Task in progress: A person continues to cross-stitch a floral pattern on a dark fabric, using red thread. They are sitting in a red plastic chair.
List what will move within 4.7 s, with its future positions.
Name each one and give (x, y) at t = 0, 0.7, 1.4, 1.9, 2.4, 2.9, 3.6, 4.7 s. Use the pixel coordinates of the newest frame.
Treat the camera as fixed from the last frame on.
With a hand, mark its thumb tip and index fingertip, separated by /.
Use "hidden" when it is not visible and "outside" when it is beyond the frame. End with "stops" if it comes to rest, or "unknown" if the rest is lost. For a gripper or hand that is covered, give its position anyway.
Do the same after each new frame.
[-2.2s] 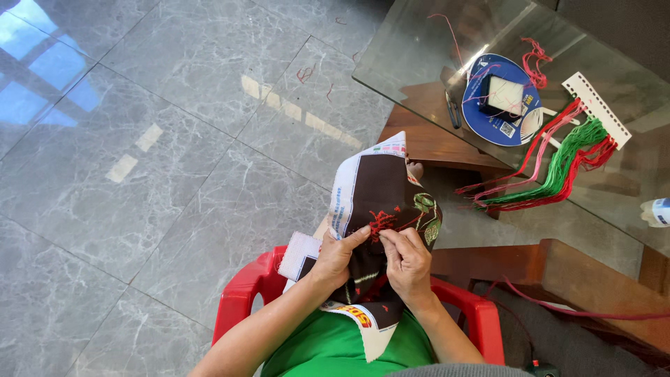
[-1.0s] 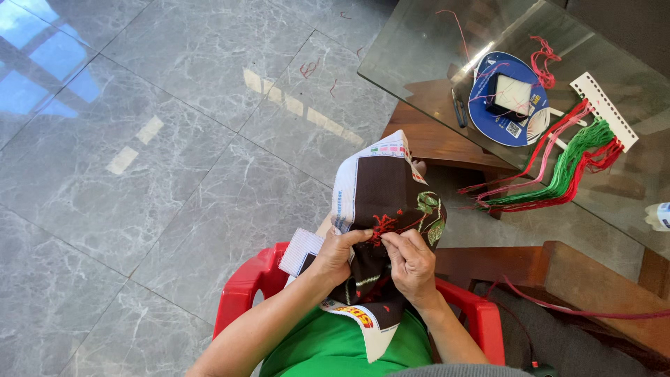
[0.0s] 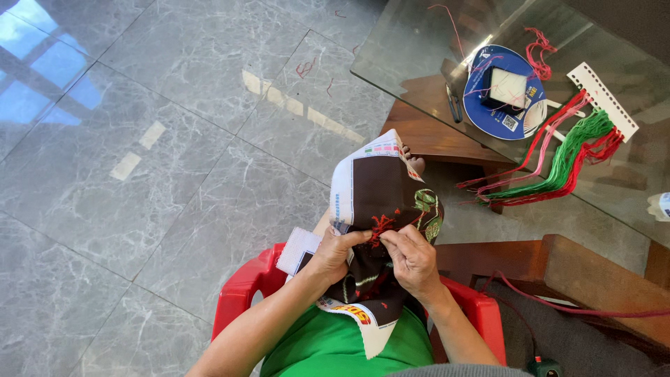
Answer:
needle with red thread: (380, 237) (388, 237) (378, 231) (368, 227) (367, 223) (370, 220) (415, 24) (380, 208)
left hand: (376, 234)/(371, 219) (381, 230)/(371, 214) (384, 235)/(375, 221) (380, 228)/(372, 225) (378, 226)/(369, 221) (378, 220)/(368, 209) (373, 227)/(371, 213) (342, 215)/(329, 197)
right hand: (384, 237)/(379, 236) (392, 237)/(391, 239) (380, 230)/(381, 228) (370, 228)/(371, 223) (371, 222)/(371, 223) (373, 219)/(373, 215) (409, 20)/(403, 41) (386, 205)/(381, 207)

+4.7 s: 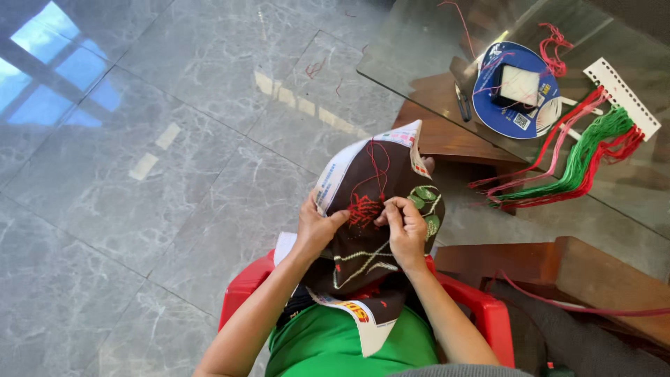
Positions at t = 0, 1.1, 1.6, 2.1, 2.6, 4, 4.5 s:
needle with red thread: (384, 206) (371, 226) (370, 225) (372, 224) (372, 226) (377, 227) (364, 217)
left hand: (346, 213)/(333, 195) (364, 225)/(356, 207) (363, 224)/(355, 206) (364, 229)/(361, 217) (369, 214)/(359, 211) (378, 226)/(363, 208) (376, 230)/(368, 214)
right hand: (390, 204)/(385, 205) (378, 232)/(373, 224) (378, 233)/(372, 223) (379, 232)/(373, 226) (379, 230)/(373, 226) (381, 228)/(384, 221) (369, 214)/(369, 217)

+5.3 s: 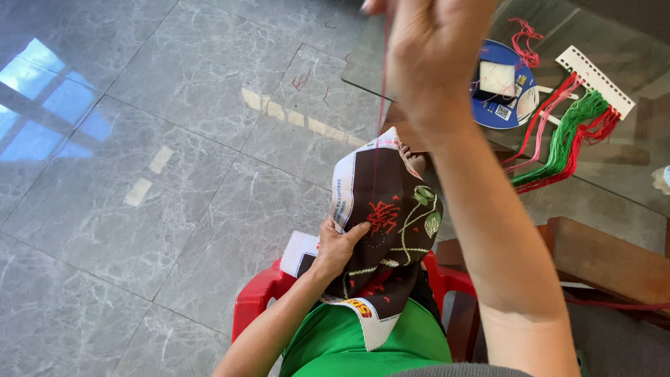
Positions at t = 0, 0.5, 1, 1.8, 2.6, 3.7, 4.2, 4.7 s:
needle with red thread: (400, 161) (432, 115) (384, 220) (371, 218) (373, 218) (371, 223) stops
left hand: (369, 222)/(361, 204) (362, 209)/(353, 205) (364, 214)/(353, 206) (365, 212)/(353, 202) (366, 213)/(355, 207) stops

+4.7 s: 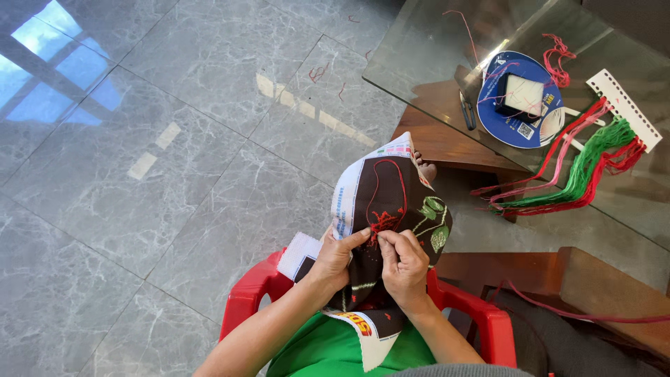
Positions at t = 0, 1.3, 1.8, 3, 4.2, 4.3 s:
left hand: (375, 227)/(366, 215) (374, 229)/(363, 216) (376, 231)/(365, 218) (384, 235)/(370, 217) stops
right hand: (384, 236)/(378, 235) (383, 234)/(378, 232) (381, 233)/(376, 232) (379, 228)/(379, 217) (380, 234)/(379, 229) (380, 228)/(380, 231)

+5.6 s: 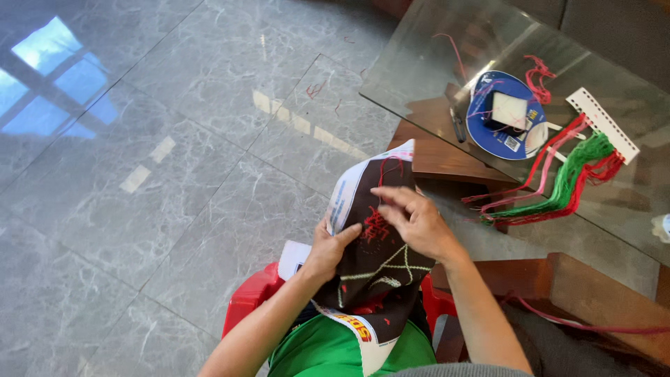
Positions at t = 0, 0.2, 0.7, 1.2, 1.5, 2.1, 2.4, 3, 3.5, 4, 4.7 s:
needle with red thread: (379, 204) (365, 209) (363, 208) (374, 208) (360, 224) (362, 225) (362, 224) (366, 227) (363, 228) (365, 229) (370, 227)
left hand: (366, 221)/(358, 213) (356, 214)/(346, 199) (365, 218)/(351, 203) (358, 210)/(347, 208) (358, 212)/(346, 210) (357, 214)/(346, 208) (357, 220)/(347, 207) (358, 218)/(348, 212) stops
right hand: (380, 207)/(372, 191) (368, 216)/(362, 200) (363, 207)/(365, 208) (379, 212)/(373, 207) (363, 227)/(360, 223) (368, 228)/(363, 223) (366, 227)/(362, 224) (371, 230)/(365, 226) (369, 231)/(363, 226) (370, 230)/(367, 229) (373, 228)/(370, 231)

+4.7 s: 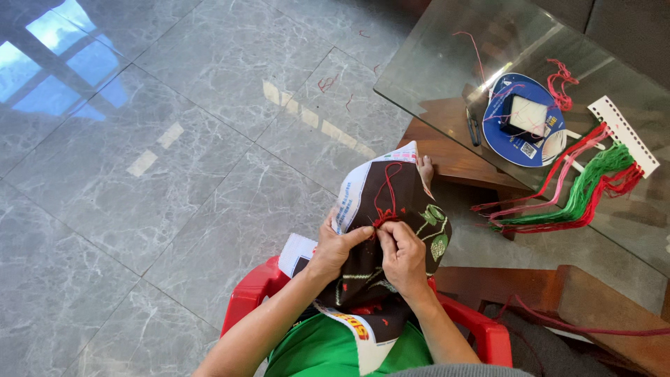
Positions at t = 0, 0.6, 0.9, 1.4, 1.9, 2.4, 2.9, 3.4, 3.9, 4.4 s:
needle with red thread: (378, 228) (372, 223) (383, 161) (459, 20) (388, 216) (376, 231) stops
right hand: (382, 229)/(378, 232) (377, 222)/(379, 226) (385, 159)/(382, 170) outside/(468, 29) (395, 219)/(389, 217) (379, 235)/(377, 231) (380, 232)/(375, 230) (381, 233)/(376, 231) stops

